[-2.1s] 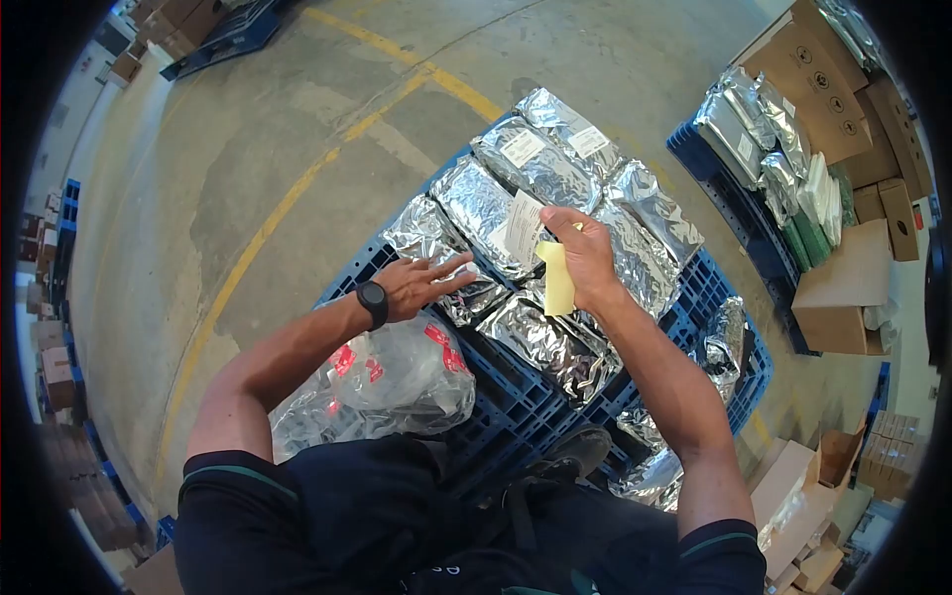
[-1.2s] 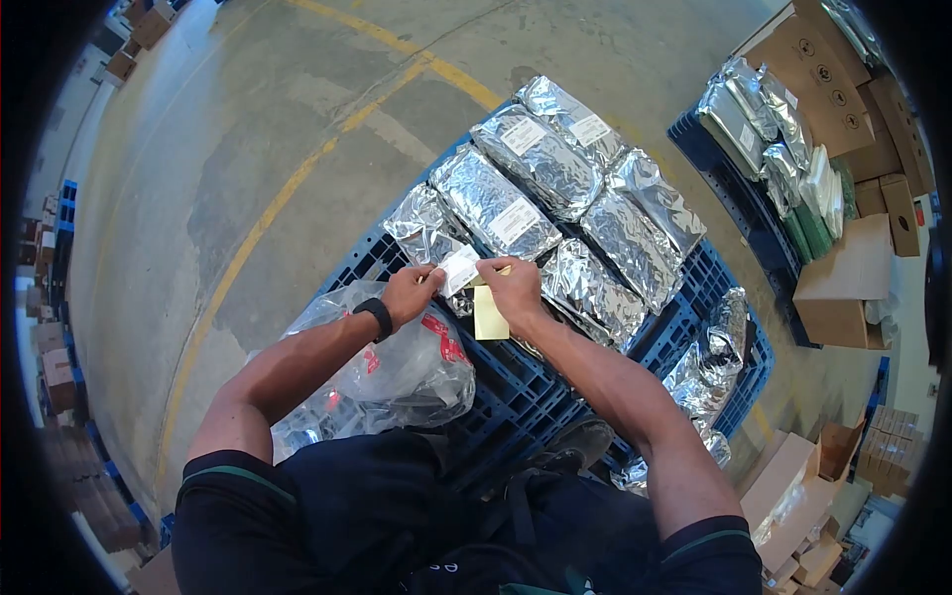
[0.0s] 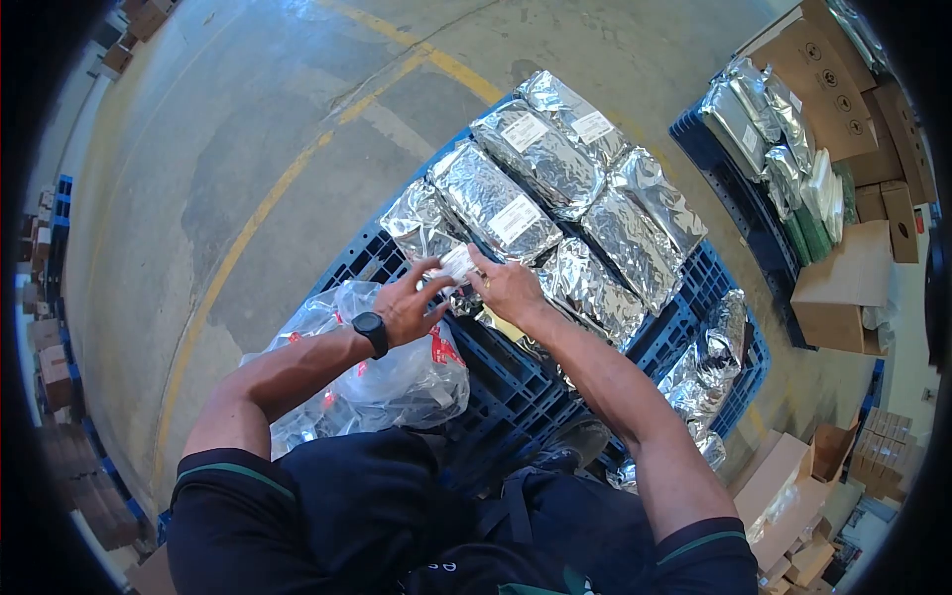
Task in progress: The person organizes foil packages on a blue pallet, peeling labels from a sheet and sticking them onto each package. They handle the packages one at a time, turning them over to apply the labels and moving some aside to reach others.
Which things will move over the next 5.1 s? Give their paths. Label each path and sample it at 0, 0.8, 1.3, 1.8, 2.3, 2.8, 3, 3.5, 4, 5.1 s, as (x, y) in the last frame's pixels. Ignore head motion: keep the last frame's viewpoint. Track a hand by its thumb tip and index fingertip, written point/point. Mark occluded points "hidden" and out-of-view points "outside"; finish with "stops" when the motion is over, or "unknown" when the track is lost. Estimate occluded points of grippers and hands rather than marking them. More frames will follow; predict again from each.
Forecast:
yellow backing paper: (506, 326) (481, 410) (434, 403) (405, 348) hidden hidden hidden hidden hidden hidden
clear plastic bag with red print: (379, 369) (379, 369) (357, 360) (371, 356) (380, 346) stops
stack of white labels: hidden hidden hidden hidden hidden (553, 385) (552, 376) (558, 365) (559, 361) (553, 321)
left hand: (437, 302)/(446, 270) (335, 386)/(369, 318) (376, 304)/(376, 297) (389, 284)/(414, 244) (530, 360)/(536, 353) (583, 368)/(558, 366) (575, 355)/(562, 360) (568, 371)/(568, 349) (578, 328)/(570, 331) (570, 273)/(568, 277)
right hand: (471, 278)/(470, 246) (425, 402)/(423, 405) (380, 384)/(372, 394) (416, 346)/(416, 323) (586, 391)/(580, 366) (566, 381)/(575, 364) (570, 362)/(575, 362) (578, 371)/(583, 365) (565, 376)/(566, 370) (520, 414)/(519, 404)

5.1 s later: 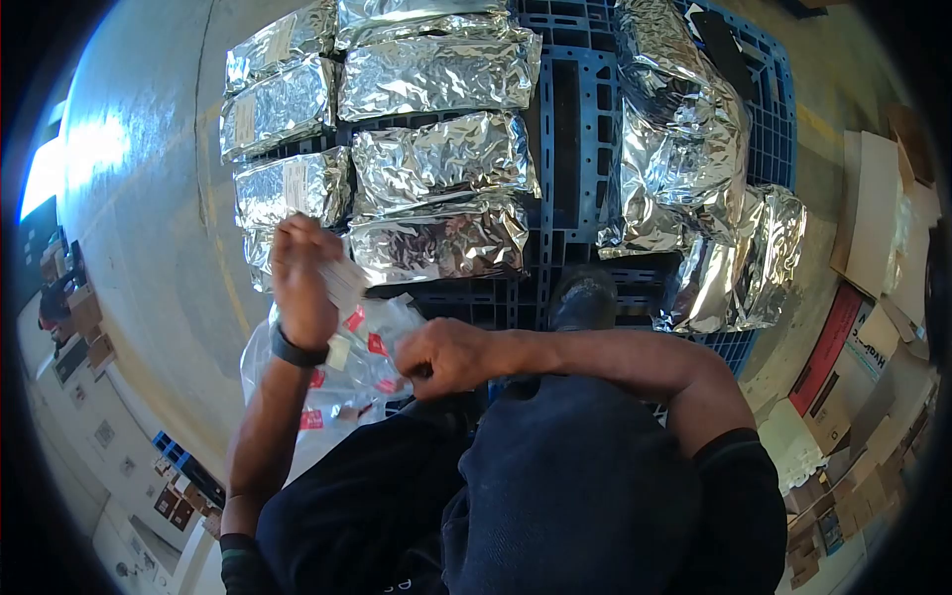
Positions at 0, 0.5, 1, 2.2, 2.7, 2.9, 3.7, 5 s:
stack of white labels: (341, 283) (380, 313) (385, 321) (395, 311) (400, 311) (399, 310) (357, 278) hidden
white printed label: hidden hidden hidden hidden hidden hidden (415, 265) (397, 305)
left hand: (308, 227)/(312, 232) (394, 283)/(392, 269) (414, 311)/(405, 304) (416, 297)/(403, 298) (427, 311)/(410, 308) (422, 306)/(407, 305) (378, 276)/(374, 263) (357, 281)/(298, 243)
right hand: (408, 381)/(407, 368) (422, 294)/(415, 279) (420, 309)/(416, 308) (427, 300)/(425, 295) (431, 308)/(434, 299) (431, 309)/(430, 312) (446, 267)/(452, 264) (385, 296)/(381, 284)

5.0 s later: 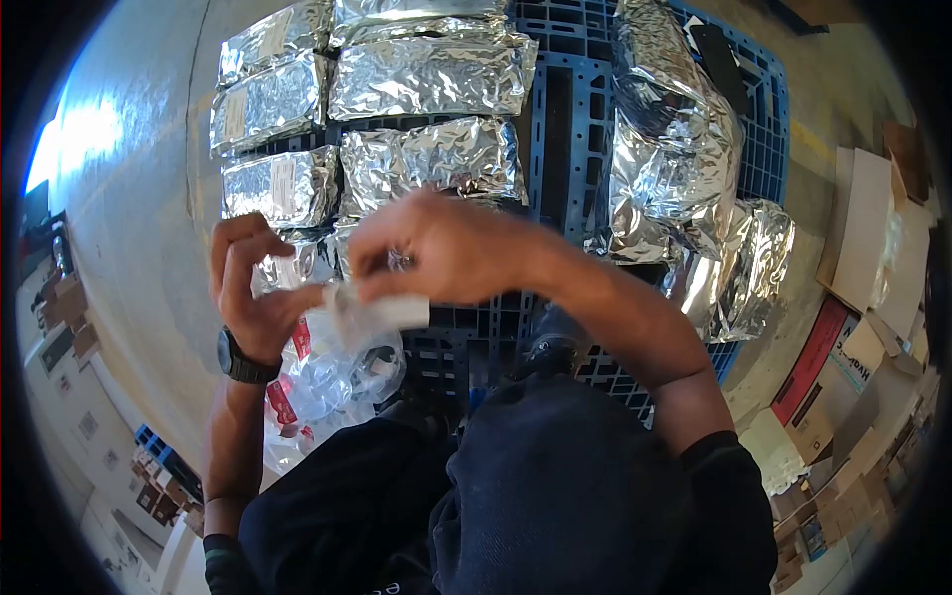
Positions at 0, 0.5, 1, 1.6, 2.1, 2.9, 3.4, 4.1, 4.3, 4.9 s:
stack of white labels: hidden hidden hidden (314, 282) (339, 288) (344, 297) (356, 302) (347, 293) hidden hidden
white printed label: (381, 312) hidden hidden hidden hidden (443, 8) stops
white printed label: hidden hidden hidden hidden hidden hidden hidden hidden (326, 249) (353, 276)
yellow backing paper pieces: hidden hidden hidden hidden hidden hidden hidden hidden (385, 242) (475, 277)
left hand: (341, 287)/(283, 246) (317, 278)/(285, 259) (315, 284)/(306, 267) (322, 272)/(324, 260) (359, 285)/(352, 287) (367, 292)/(362, 299) (379, 299)/(355, 305) (375, 299)/(353, 289) (310, 253)/(301, 243) (323, 317)/(325, 310)
right hand: (369, 303)/(364, 290) outside outside (443, 67)/(441, 57) (373, 291)/(373, 291) (379, 297)/(377, 291) (386, 298)/(389, 290) (384, 298)/(381, 292) (414, 249)/(417, 252) (420, 228)/(440, 233)

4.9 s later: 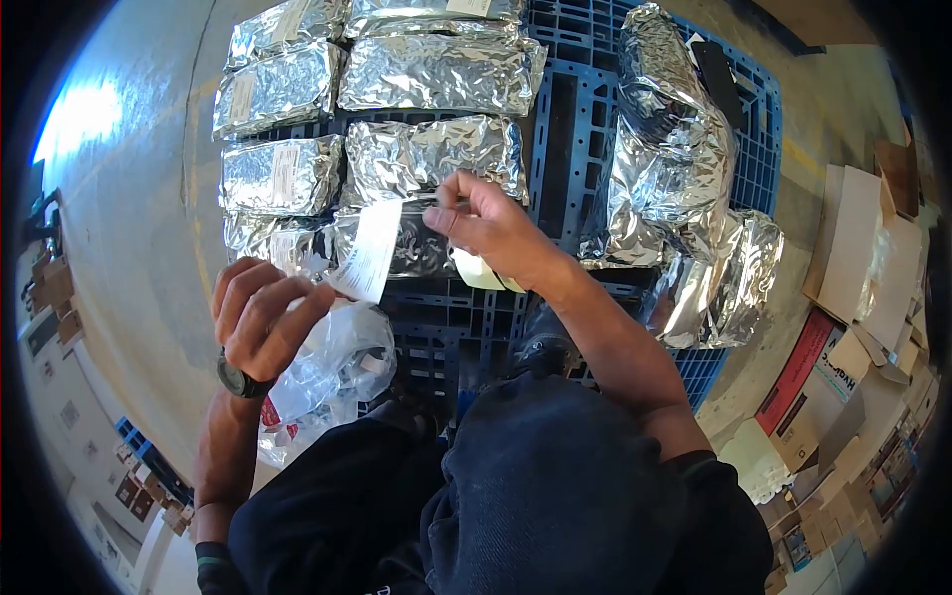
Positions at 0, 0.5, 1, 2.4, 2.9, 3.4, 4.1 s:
white printed label: (369, 251) (371, 230) (396, 67) stops
left hand: (325, 300)/(331, 290) (335, 282)/(337, 268) (336, 279)/(339, 265) (362, 279)/(357, 285) (372, 288)/(368, 289) (372, 285)/(359, 288) (374, 289)/(359, 294)
right hand: (427, 217)/(446, 224) (387, 220)/(392, 223) (407, 55)/(423, 50) (378, 283)/(379, 284) (376, 294)/(376, 293) (377, 293)/(374, 290) (375, 296)/(383, 293)

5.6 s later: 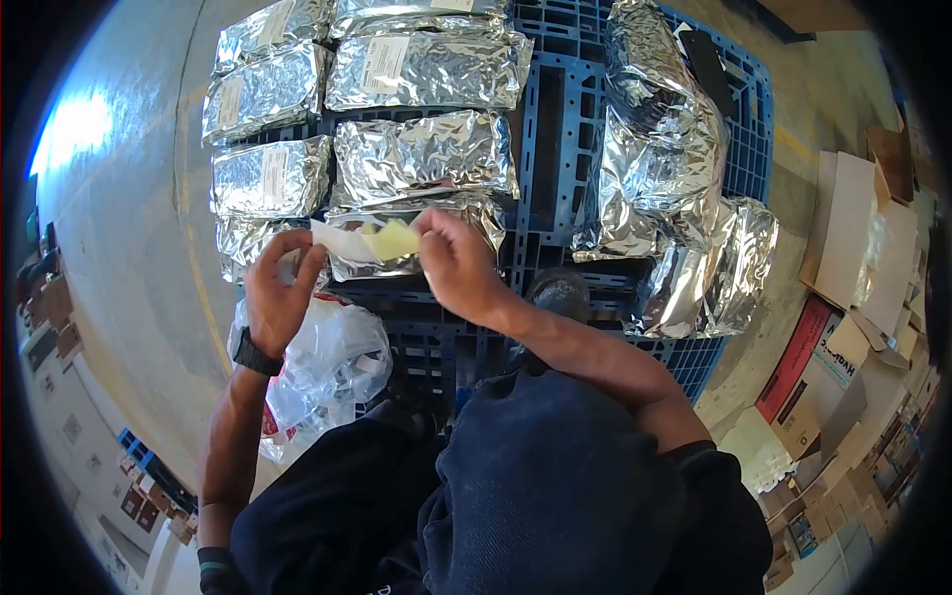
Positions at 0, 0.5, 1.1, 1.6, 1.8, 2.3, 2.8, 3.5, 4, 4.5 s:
stack of white labels: hidden (292, 360) hidden hidden hidden hidden hidden (325, 277) (351, 286) (359, 286)
white printed label: (342, 241) (398, 297) (391, 362) (386, 360) (398, 259) (446, 155) stops
yellow backing paper pieces: (393, 239) (484, 242) (468, 342) (442, 342) (453, 275) (474, 189) (498, 208) (532, 236) (429, 325) (428, 321)
left hand: (323, 251)/(313, 244) (349, 335)/(350, 333) (367, 329)/(333, 268) (362, 312)/(324, 240) (350, 284)/(313, 226) (363, 293)/(338, 245) (364, 303)/(344, 264) (334, 267)/(348, 252) (376, 288)/(361, 293) (386, 287)/(376, 294)
right hand: (422, 236)/(415, 243) (470, 176)/(481, 208) (406, 353)/(400, 342) (379, 337)/(382, 330) (410, 236)/(409, 235) (455, 146)/(475, 147) (458, 162)/(469, 118) (512, 193)/(490, 184) (390, 294)/(389, 288) (391, 291)/(389, 293)

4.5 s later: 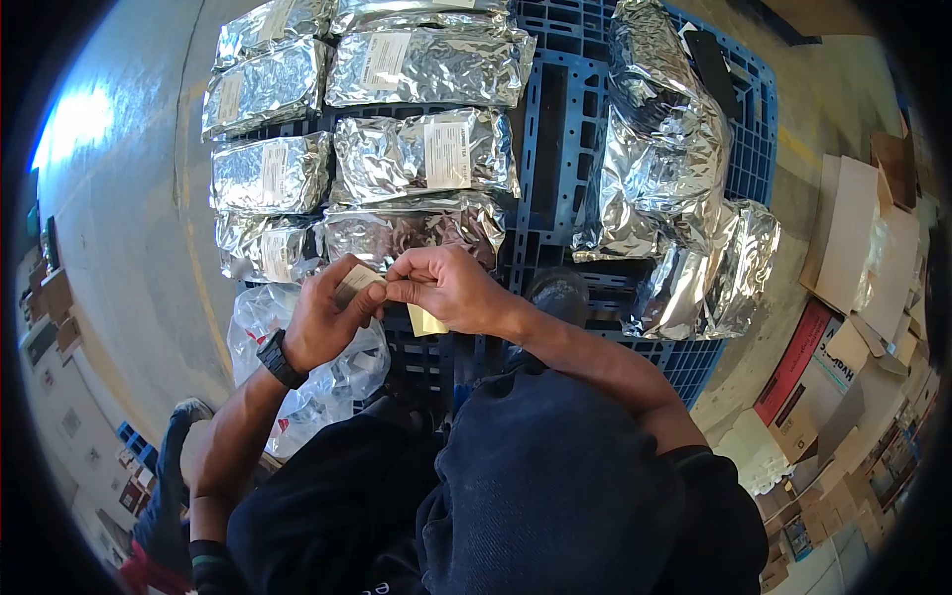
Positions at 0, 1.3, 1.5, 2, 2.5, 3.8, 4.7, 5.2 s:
stack of white labels: (357, 284) (356, 279) (357, 279) (352, 290) hidden (274, 312) hidden hidden
white printed label: hidden hidden hidden hidden (367, 251) (391, 358) (428, 278) (373, 259)
yellow backing paper pieces: (425, 320) (424, 316) (425, 317) (426, 331) (409, 282) (480, 348) (474, 323) hidden
yellow backing paper slip: hidden hidden hidden hidden hidden (504, 361) (536, 241) hidden
left hand: (384, 285)/(374, 292) (384, 283)/(367, 282) (386, 284)/(369, 283) (393, 307)/(373, 288) (362, 267)/(343, 249) (349, 353)/(341, 336) (388, 300)/(383, 279) (358, 263)/(355, 265)
right hand: (389, 290)/(387, 291) (392, 281)/(387, 283) (390, 281)/(389, 283) (388, 301)/(382, 297) (402, 268)/(407, 271) (407, 328)/(408, 327) (454, 284)/(458, 286) (456, 236)/(465, 204)

